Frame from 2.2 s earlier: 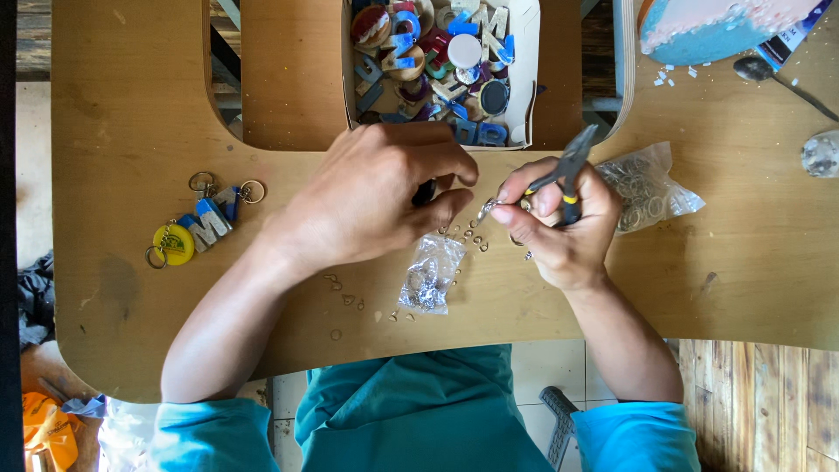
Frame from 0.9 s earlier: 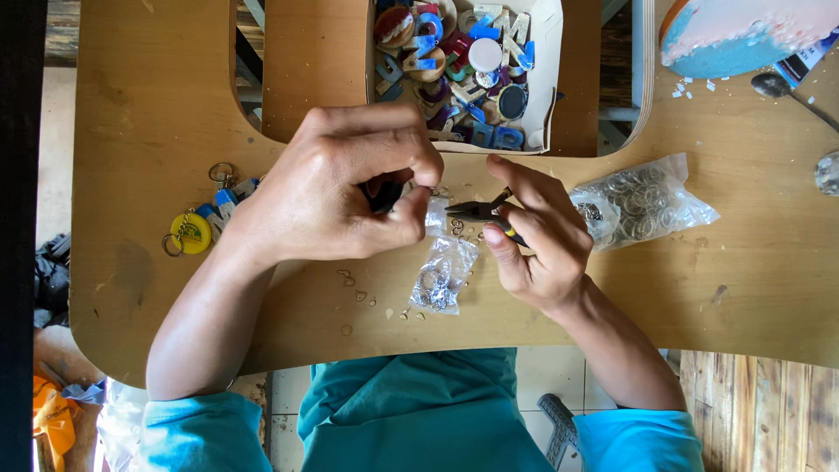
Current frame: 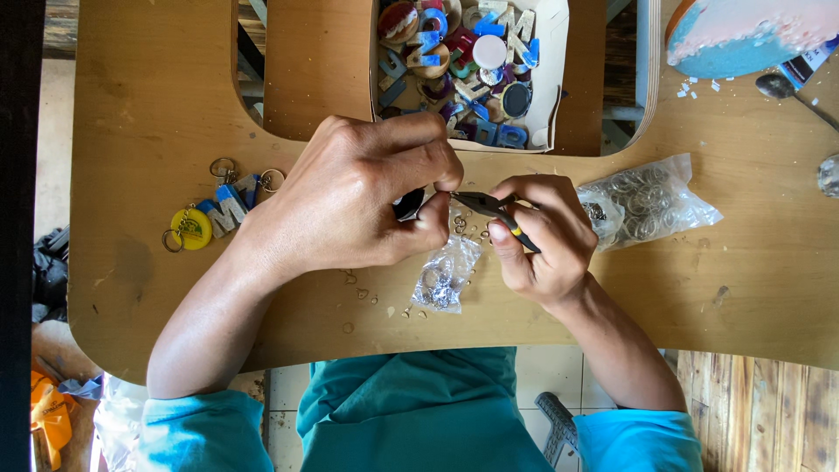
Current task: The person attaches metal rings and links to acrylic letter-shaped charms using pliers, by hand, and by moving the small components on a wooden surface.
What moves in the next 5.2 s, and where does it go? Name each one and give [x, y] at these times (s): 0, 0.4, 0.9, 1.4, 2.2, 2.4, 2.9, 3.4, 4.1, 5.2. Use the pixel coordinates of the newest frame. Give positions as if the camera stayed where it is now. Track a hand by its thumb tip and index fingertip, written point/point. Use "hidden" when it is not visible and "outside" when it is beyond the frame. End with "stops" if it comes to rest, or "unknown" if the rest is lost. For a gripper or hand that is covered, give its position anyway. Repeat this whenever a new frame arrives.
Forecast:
black and yellow pliers: [496, 210] [501, 218] [519, 204] [494, 228] [495, 228] [493, 224] [529, 206] [529, 207] [529, 192] [526, 203]
black letter C charm: [409, 203] [423, 214] [409, 195] [437, 176] [438, 164] [438, 162] [451, 174] [484, 215] [489, 193] [495, 199]
metal key ring with chain: [450, 195] [461, 205] [482, 188] [451, 223] [449, 226] [451, 220] [495, 191] [495, 200] [494, 183] [496, 189]
left hand: [430, 192]/[453, 187] [447, 198]/[460, 201] [457, 145]/[462, 150] [449, 167]/[479, 150] [461, 172]/[487, 156] [459, 174]/[483, 156] [458, 186]/[478, 171] [484, 183]/[484, 187] [483, 170]/[487, 178] [491, 181]/[488, 192]
right hand: [498, 227]/[502, 212] [503, 243]/[523, 233] [518, 229]/[536, 218] [495, 248]/[521, 238] [497, 247]/[522, 242] [497, 245]/[521, 238] [529, 228]/[542, 219] [527, 229]/[543, 217] [517, 212]/[537, 191] [518, 217]/[534, 209]

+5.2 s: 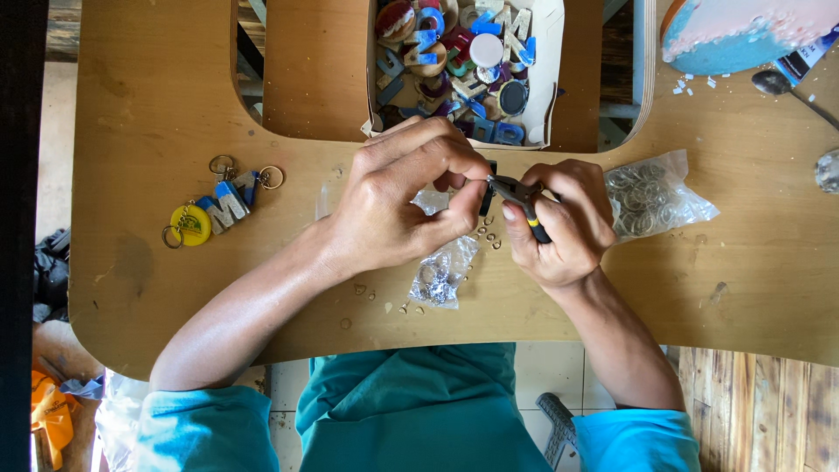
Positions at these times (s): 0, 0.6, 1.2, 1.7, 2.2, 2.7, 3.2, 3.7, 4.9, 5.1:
black and yellow pliers: [519, 195] [502, 197] [498, 185] [510, 182] [666, 98] [660, 92] [652, 84] [673, 79] [668, 70] [667, 69]
black letter C charm: [488, 190] [399, 202] [196, 213] [203, 222] [198, 220] stops
metal key ring with chain: [489, 181] [412, 186] [197, 196] stops
left hand: [482, 172]/[479, 182] [387, 175]/[394, 174] [175, 198]/[191, 193] [189, 194]/[197, 192] [258, 165]/[263, 158] [421, 66]/[427, 26] [441, 66]/[431, 27] [509, 134]/[508, 106] [553, 223]/[562, 223] [551, 247]/[555, 240]
right hand: [511, 209]/[528, 201] [486, 210]/[505, 201] [480, 193]/[489, 188] [493, 186]/[501, 185] [643, 108]/[627, 101] [649, 86]/[633, 95] [638, 86]/[624, 99] [653, 87]/[637, 98] [658, 80]/[645, 83] [653, 81]/[643, 83]

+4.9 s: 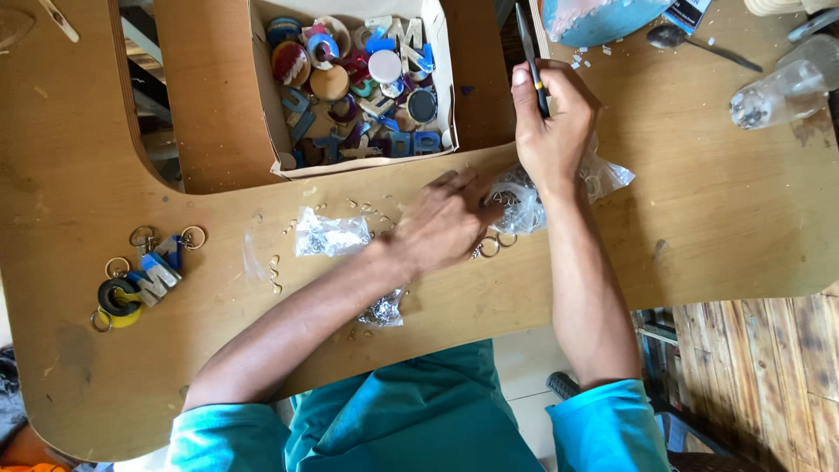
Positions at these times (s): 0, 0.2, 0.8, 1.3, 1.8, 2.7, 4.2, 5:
black and yellow pliers: [531, 59] [531, 59] [527, 63] [528, 60] [520, 91] [484, 149] [444, 173] [438, 197]
blue letter charm: hidden hidden hidden hidden [424, 179] [363, 165] hidden [367, 195]
metal key ring with chain: hidden hidden hidden hidden [459, 195] [419, 169] [406, 181] [401, 198]
left hand: [479, 220]/[488, 219] [483, 244]/[487, 236] [483, 246]/[490, 230] [479, 239]/[487, 228] [452, 199]/[454, 190] [397, 166]/[397, 163] [420, 223]/[418, 223] [382, 215]/[392, 205]
right hand: [522, 71]/[518, 74] [519, 73]/[516, 75] [518, 72]/[513, 76] [518, 72]/[515, 76] [477, 126]/[489, 126] [432, 178]/[472, 184] [425, 164]/[452, 188] [407, 190]/[439, 210]

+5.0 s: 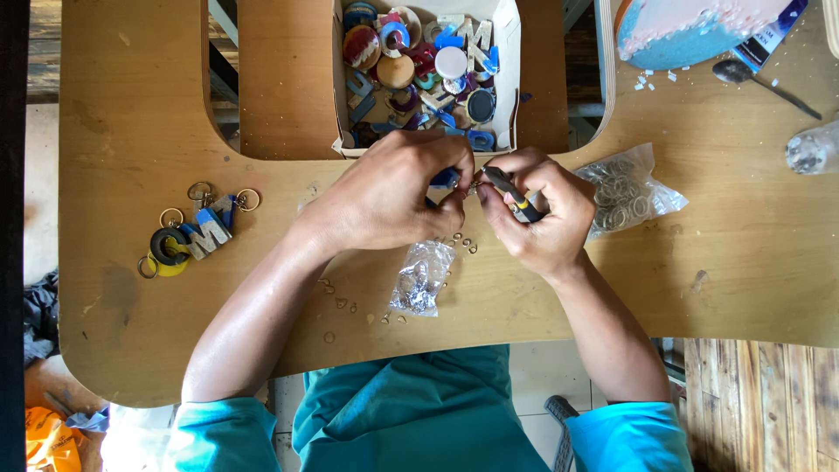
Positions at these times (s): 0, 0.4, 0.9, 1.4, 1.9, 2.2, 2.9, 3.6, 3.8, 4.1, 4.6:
black and yellow pliers: [510, 191] [507, 196] [510, 193] [523, 188] [508, 190] [494, 188] [509, 159] [520, 153] [517, 152] [517, 155] [529, 151]
left hand: [455, 200]/[466, 191] [468, 190]/[474, 185] [472, 188]/[471, 180] [480, 188]/[476, 177] [471, 192]/[474, 180] [459, 195]/[463, 187] [469, 207]/[476, 192] [469, 200]/[489, 185] stops
right hand: [479, 180]/[509, 204] [479, 183]/[507, 208] [486, 178]/[508, 203] [487, 183]/[515, 203] [478, 189]/[506, 204] [468, 193]/[494, 204] [496, 194]/[522, 195] [489, 200]/[523, 203] [487, 198]/[521, 204] [482, 198]/[518, 204] [487, 191]/[524, 198]

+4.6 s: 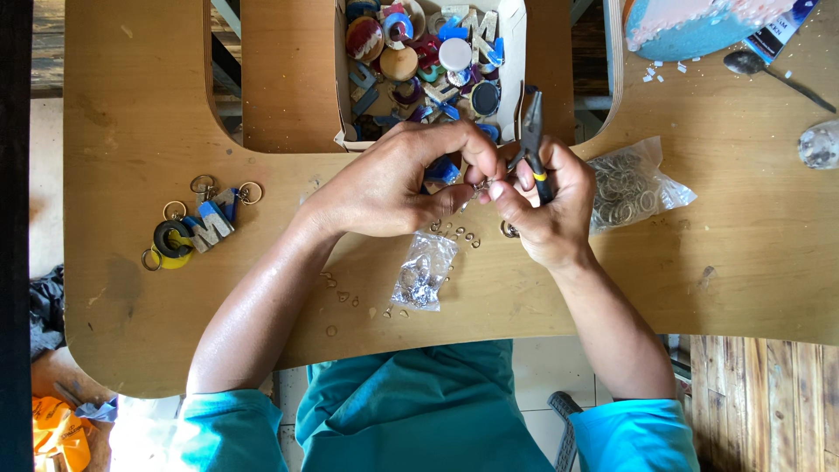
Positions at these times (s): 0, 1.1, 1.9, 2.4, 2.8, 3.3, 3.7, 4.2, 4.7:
black and yellow pliers: [532, 144] [483, 176] [473, 177] [481, 199] [490, 196] [489, 191] [497, 179] stops
blue letter charm: [443, 170] [393, 146] [387, 151] [399, 156] [421, 164] [433, 176] [448, 168] [468, 156] [490, 157]
metal key ring with chain: [478, 187] [436, 167] [425, 164] [433, 193] [444, 188] [450, 190] [462, 160] [467, 158] [462, 165]
left hand: [472, 191]/[490, 179] [424, 164]/[429, 167] [404, 171]/[419, 167] [398, 195]/[453, 120] [427, 187]/[462, 116] [427, 184]/[457, 142] [442, 169]/[470, 123] [458, 166]/[458, 153] [436, 168]/[447, 166]
right hand: [489, 185]/[526, 192] [484, 191]/[497, 181] [476, 194]/[486, 181] [481, 211]/[494, 202] [483, 208]/[496, 199] [483, 204]/[495, 194] [492, 193]/[500, 184] [496, 191]/[506, 177] [493, 195]/[507, 183]

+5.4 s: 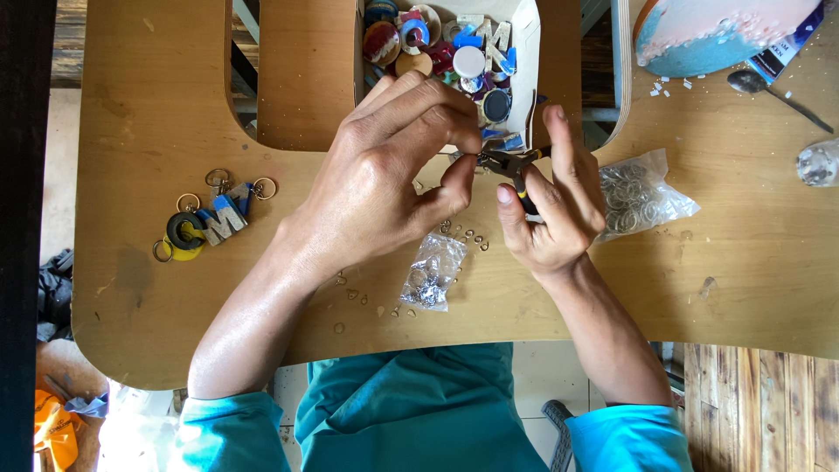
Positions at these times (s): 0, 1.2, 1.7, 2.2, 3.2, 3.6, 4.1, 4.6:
left hand: [468, 147]/[472, 148] [453, 143]/[454, 144] [454, 144]/[451, 143] [465, 162]/[466, 165] stops
right hand: [507, 191]/[521, 170] [505, 180]/[511, 166] [501, 181]/[506, 164] [506, 181]/[512, 178] [514, 172]/[526, 201] [519, 173]/[522, 197] stops

